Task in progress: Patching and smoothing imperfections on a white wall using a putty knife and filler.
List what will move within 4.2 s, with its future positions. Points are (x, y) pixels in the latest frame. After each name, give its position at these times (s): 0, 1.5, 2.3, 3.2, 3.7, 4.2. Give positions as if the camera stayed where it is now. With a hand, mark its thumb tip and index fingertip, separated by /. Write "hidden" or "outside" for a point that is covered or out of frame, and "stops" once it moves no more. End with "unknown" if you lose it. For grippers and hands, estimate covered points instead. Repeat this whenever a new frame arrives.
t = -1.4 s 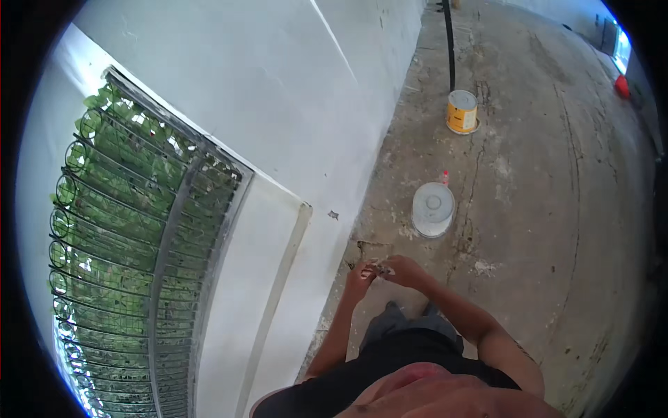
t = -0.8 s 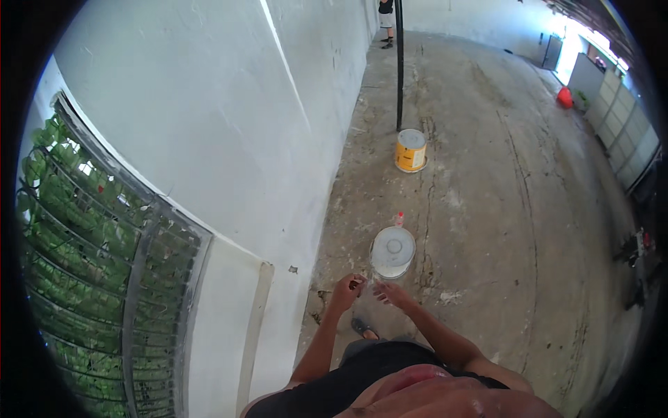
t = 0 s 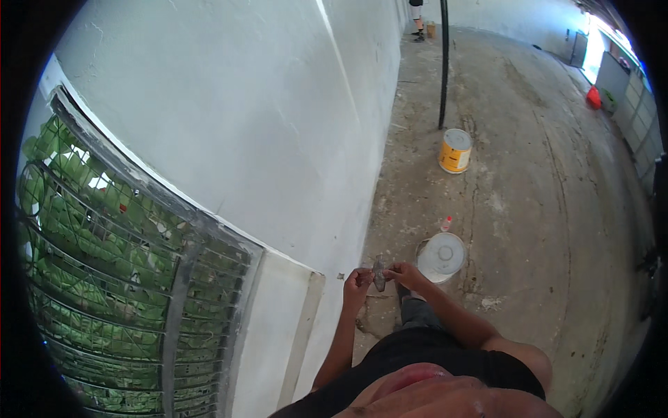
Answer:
small gray piece of sandpaper: (379, 274) (303, 147) (313, 132) (277, 184) (278, 143) (305, 86)
left hand: (372, 276)/(370, 271) (292, 179)/(282, 174) (290, 201)/(281, 195) (244, 265)/(227, 258) (260, 246)/(226, 239) (246, 245)/(218, 252)
right hand: (384, 272)/(386, 276) (293, 164)/(306, 150) (305, 140)/(315, 136) (267, 204)/(283, 186) (274, 158)/(284, 141) (296, 97)/(309, 89)

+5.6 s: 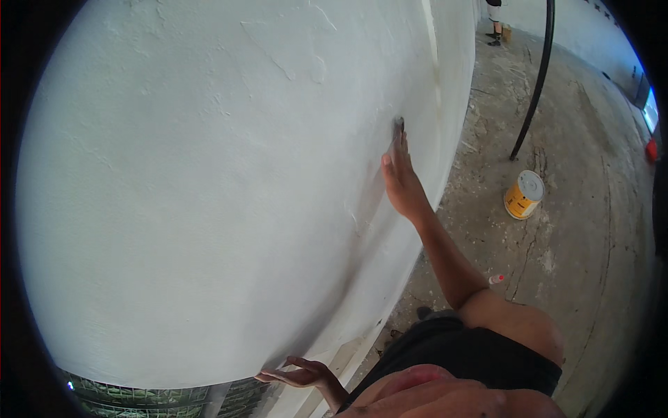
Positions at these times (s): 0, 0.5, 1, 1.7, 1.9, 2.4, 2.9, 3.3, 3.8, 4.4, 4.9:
small gray piece of sandpaper: (399, 127) (402, 117) (396, 158) (409, 192) (418, 192) (383, 217) (375, 225) (372, 216) (366, 203) (371, 208) (389, 190)
left hand: (287, 359)/(258, 370) (291, 367)/(263, 381) (371, 306)/(368, 295) (399, 309)/(396, 300) (398, 316)/(394, 307) (381, 333)/(377, 324) (356, 406)/(354, 400) outside (370, 393)/(369, 388) (399, 319)/(395, 310) (393, 333)/(392, 321)
right hand: (384, 156)/(402, 129) (395, 140)/(407, 115) (382, 185)/(399, 158) (403, 201)/(408, 199) (406, 198)/(412, 192) (382, 226)/(385, 218) (357, 245)/(359, 243) (278, 404)/(275, 388) (342, 225)/(353, 203) (357, 231)/(374, 207) (371, 211)/(391, 192)

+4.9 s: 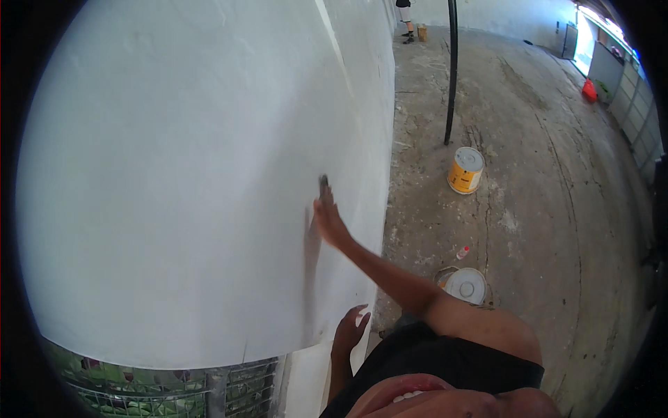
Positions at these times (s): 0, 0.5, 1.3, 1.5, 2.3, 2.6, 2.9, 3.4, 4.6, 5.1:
small gray piece of sandpaper: (324, 185) (323, 190) (309, 246) (304, 270) (326, 221) (379, 154) (408, 133) (426, 117) (436, 81) (413, 60)
left hand: (369, 316)/(365, 307) (368, 327)/(364, 318) (365, 314)/(359, 306) (370, 296)/(363, 289) (397, 214)/(395, 217) (397, 159)/(399, 159) (399, 137)/(405, 141) (419, 114)/(421, 119) (433, 78)/(434, 81) (410, 59)/(411, 61)
right hand: (312, 205)/(326, 188) (315, 206)/(327, 192) (316, 265)/(316, 253) (313, 283)/(314, 273) (341, 228)/(340, 222) (383, 157)/(384, 157) (414, 128)/(412, 132) (430, 115)/(429, 120) (438, 80)/(439, 83) (415, 61)/(418, 63)

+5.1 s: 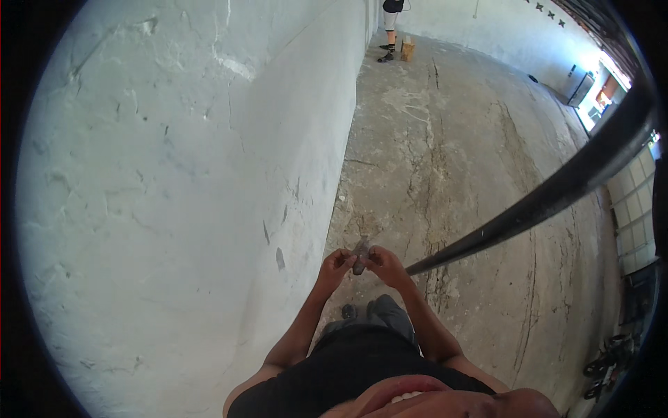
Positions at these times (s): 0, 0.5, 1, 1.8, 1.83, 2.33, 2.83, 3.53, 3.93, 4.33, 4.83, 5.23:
small gray piece of sandpaper: (361, 256) (350, 170) (294, 131) (253, 113) (251, 113) (240, 131) (247, 133) (241, 106) (229, 122) (246, 128) (257, 137) (268, 147)
left hand: (354, 258)/(354, 258) (341, 212)/(335, 200) (314, 212)/(307, 202) (303, 194)/(289, 181) (302, 193)/(288, 179) (304, 192)/(289, 176) (306, 211)/(290, 196) (307, 204)/(294, 191) (294, 209)/(283, 196) (286, 208)/(276, 195) (284, 210)/(273, 198) (286, 204)/(276, 193)
right hand: (365, 261)/(371, 260) (352, 175)/(355, 178) (295, 136)/(296, 132) (259, 131)/(252, 115) (258, 130)/(252, 114) (253, 146)/(244, 128) (247, 161)/(254, 131) (238, 137)/(246, 109) (235, 147)/(240, 115) (253, 154)/(252, 127) (265, 157)/(260, 141) (271, 168)/(268, 149)

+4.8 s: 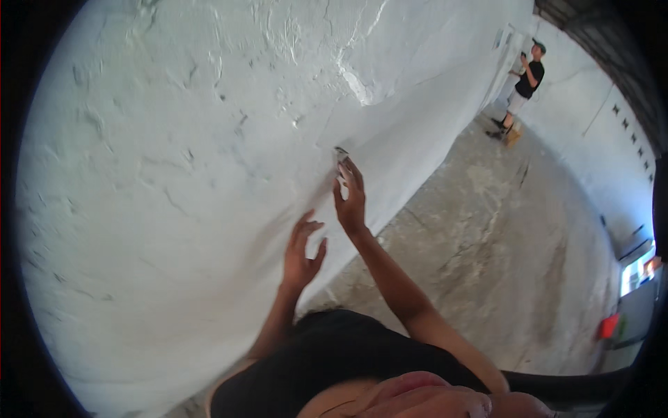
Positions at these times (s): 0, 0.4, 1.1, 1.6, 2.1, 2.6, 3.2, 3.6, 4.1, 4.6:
small gray piece of sandpaper: (341, 158) (345, 171) (364, 228) (373, 205) (345, 184) (352, 171) (372, 155) (387, 139) (365, 152) (369, 146)
left hand: (325, 241)/(321, 225) (330, 235)/(327, 220) (358, 230)/(362, 234) (368, 206)/(375, 208) (336, 187)/(341, 181) (351, 178)/(352, 170) (374, 165)/(372, 152) (389, 143)/(388, 135) (360, 153)/(363, 145) (365, 152)/(365, 146)
right hand: (337, 181)/(342, 164) (336, 191)/(344, 174) (367, 243)/(367, 228) (455, 253)/(460, 243) (441, 259)/(446, 246) (429, 267)/(434, 254) (432, 267)/(438, 254) (431, 268)/(437, 253) (436, 262)/(440, 248) (437, 264)/(442, 250)

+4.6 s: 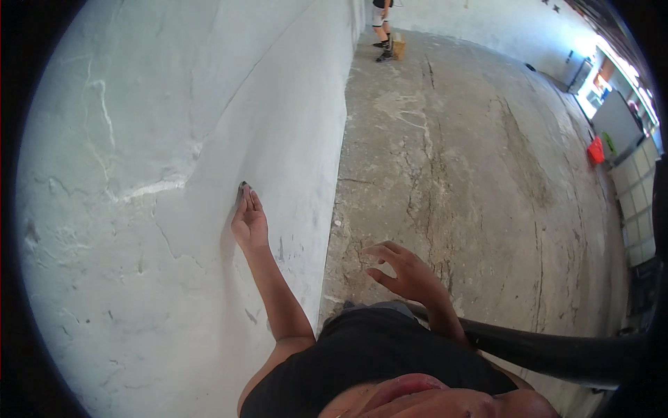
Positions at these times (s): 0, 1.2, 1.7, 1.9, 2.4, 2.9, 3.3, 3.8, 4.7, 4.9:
small gray piece of sandpaper: (243, 190) (232, 248) (231, 262) (230, 252) (229, 251) (223, 254) (234, 242) (274, 249) (350, 354) (331, 353)
left hand: (242, 202)/(241, 191) (229, 269)/(232, 250) (226, 282)/(231, 262) (229, 268)/(232, 254) (229, 266)/(231, 250) (219, 274)/(222, 253) (230, 256)/(229, 245) (278, 268)/(283, 263) (340, 366)/(342, 358) (321, 362)/(322, 358)
right hand: (371, 273)/(369, 252) (395, 238)/(397, 223) (395, 239)/(398, 225) (400, 234)/(405, 222) (407, 227)/(410, 215) (397, 234)/(399, 222) (384, 243)/(386, 229) (358, 275)/(359, 255) (358, 359)/(359, 356) (340, 358)/(341, 355)

